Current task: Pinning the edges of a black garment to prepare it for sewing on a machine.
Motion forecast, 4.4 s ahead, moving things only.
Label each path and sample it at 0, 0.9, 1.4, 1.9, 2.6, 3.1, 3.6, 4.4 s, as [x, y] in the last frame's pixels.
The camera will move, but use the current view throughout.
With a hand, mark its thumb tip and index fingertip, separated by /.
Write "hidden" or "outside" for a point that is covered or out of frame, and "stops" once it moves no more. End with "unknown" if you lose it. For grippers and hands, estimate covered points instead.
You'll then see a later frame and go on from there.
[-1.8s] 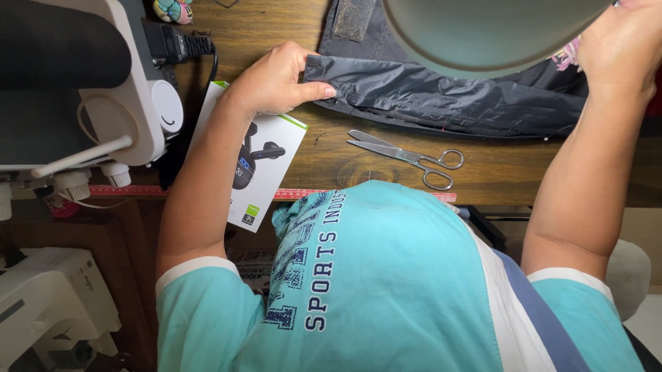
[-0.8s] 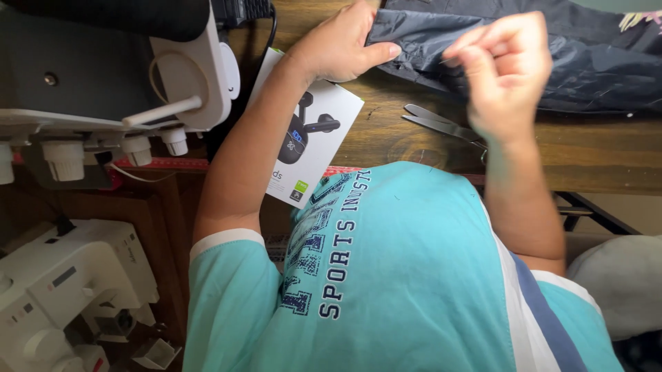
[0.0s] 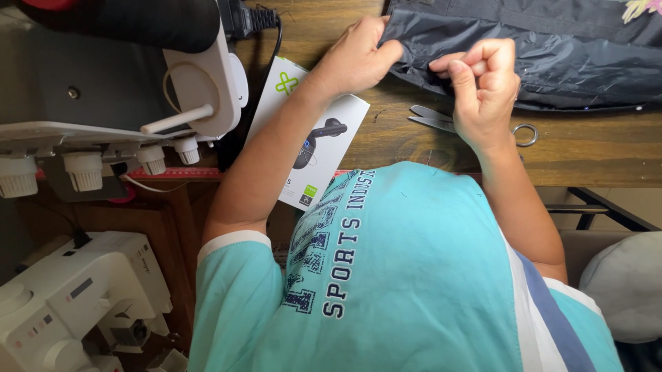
yellow-headed sewing pin: [437, 72] [432, 58] [432, 55] [435, 56] [437, 57] [432, 58] stops
left hand: [398, 47]/[399, 52] [415, 57]/[383, 53] [415, 56]/[382, 57] [418, 59]/[389, 52] [418, 73]/[414, 24] [418, 71]/[414, 24] [418, 72]/[413, 28] [421, 72]/[414, 21]
right hand: [456, 58]/[469, 64] [447, 43]/[462, 49] [440, 39]/[456, 44] [439, 39]/[456, 40] [444, 41]/[461, 45] [437, 34]/[449, 44] [429, 37]/[440, 44] [430, 47]/[446, 49]

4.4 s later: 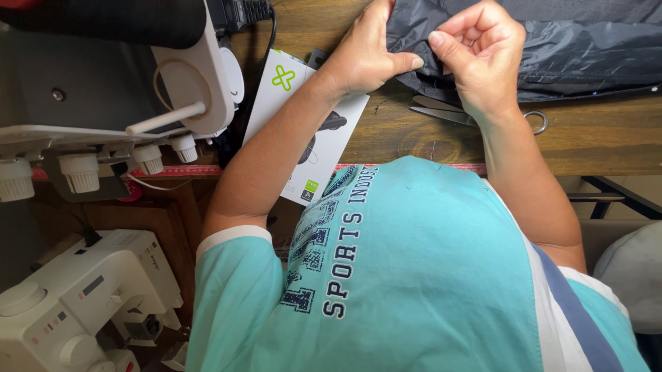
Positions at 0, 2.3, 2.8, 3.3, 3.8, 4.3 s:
black garment with red panel: [538, 48] [511, 68] [513, 57] [524, 46] [528, 38] [526, 53]
left hand: [422, 60]/[413, 5] [403, 65]/[392, 38] [436, 69]/[388, 73] [419, 27]/[405, 23] [414, 28]/[393, 44] [418, 33]/[397, 49]
right hand: [429, 33]/[447, 34] [439, 59]/[435, 15] [428, 21]/[460, 11] outside outside unknown

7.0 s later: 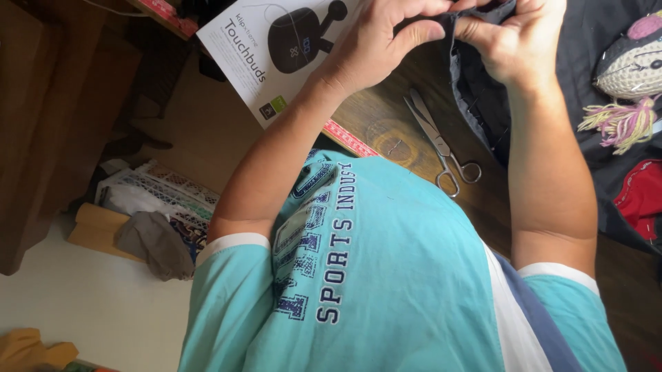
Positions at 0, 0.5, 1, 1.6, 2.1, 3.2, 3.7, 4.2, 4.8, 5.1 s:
black garment with red panel: [584, 93] [583, 96] [578, 86] [584, 101] [572, 95] [552, 97] [551, 96] [551, 93] [529, 98] [523, 101]
left hand: [443, 28]/[451, 5] [448, 26]/[447, 9] [447, 15]/[432, 25] [443, 24]/[448, 17] [447, 20]/[446, 21] [438, 23]/[448, 25] [437, 24]/[450, 22] [445, 25]/[458, 21] [400, 31]/[395, 8] [410, 46]/[401, 15]

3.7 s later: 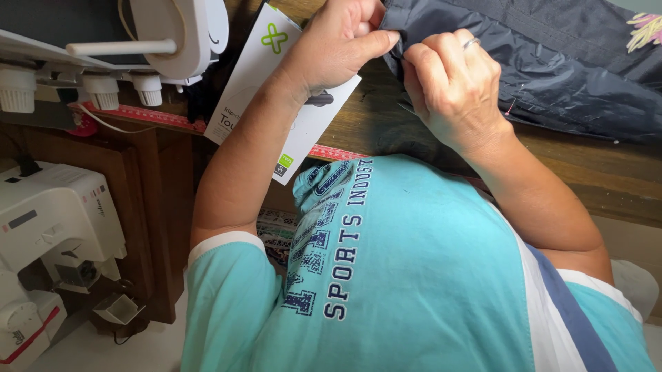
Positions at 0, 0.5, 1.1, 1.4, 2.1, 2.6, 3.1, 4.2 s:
black garment with red panel: [548, 64] [545, 64] [535, 61] [532, 61] [527, 58] [538, 57] [529, 60] [523, 70]
left hand: [397, 37]/[408, 31] [403, 38]/[414, 30] [373, 43]/[357, 28] [391, 48]/[372, 20] [375, 43]/[351, 37] [375, 33]/[370, 32] [387, 40]/[355, 28] [388, 52]/[357, 31]
right hand: [411, 51]/[414, 53] [415, 65]/[401, 55] [422, 53]/[395, 45] [417, 59]/[392, 50] unknown

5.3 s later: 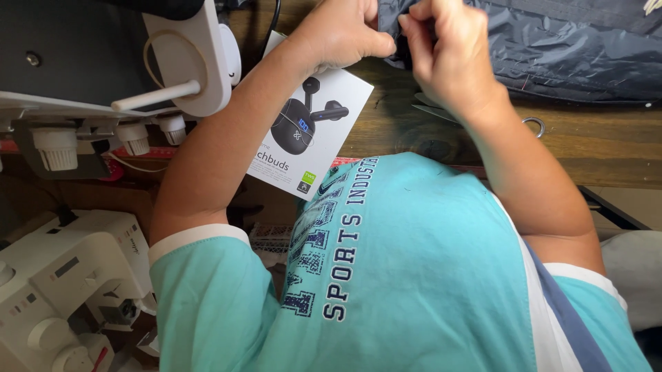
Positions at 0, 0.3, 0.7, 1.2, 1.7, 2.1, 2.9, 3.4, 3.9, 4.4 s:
black garment with red panel: [543, 50] [539, 51] [532, 55] [553, 55] [547, 58] [538, 60] [534, 61] [532, 59] [552, 53] [548, 46]
blue-headed sewing pin: [407, 20] [405, 18] [408, 26] [412, 36] [419, 34] [416, 35] [418, 30] [412, 33] [406, 36] [400, 39]
left hand: [385, 49]/[364, 38] [386, 45]/[367, 43] [382, 47]/[374, 47] [395, 42]/[399, 42] [405, 39]/[409, 39] [404, 42]/[413, 38] [398, 42]/[381, 39] [394, 38]/[373, 40] [401, 42]/[368, 42] [404, 58]/[396, 38]
right hand: [409, 17]/[420, 21] [405, 8]/[414, 23] [402, 7]/[418, 16] [414, 15]/[430, 19] [422, 19]/[436, 20] [420, 19]/[431, 20] [415, 16]/[429, 14] [415, 17]/[420, 33] [412, 34]/[422, 44] [459, 89]/[469, 75]

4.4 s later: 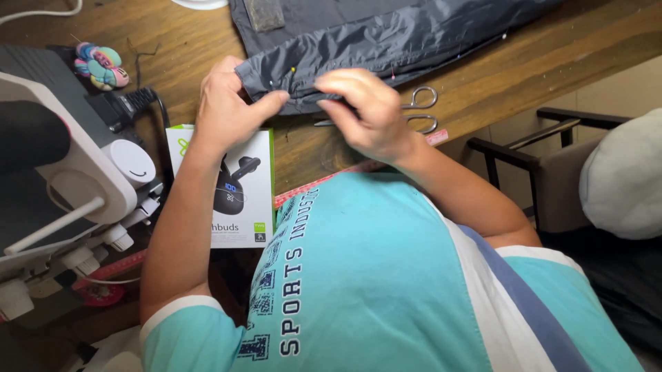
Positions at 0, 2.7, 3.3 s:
black garment with red panel: [388, 36] [498, 36] [534, 32]
right hand: [323, 105]/[323, 92] outside outside

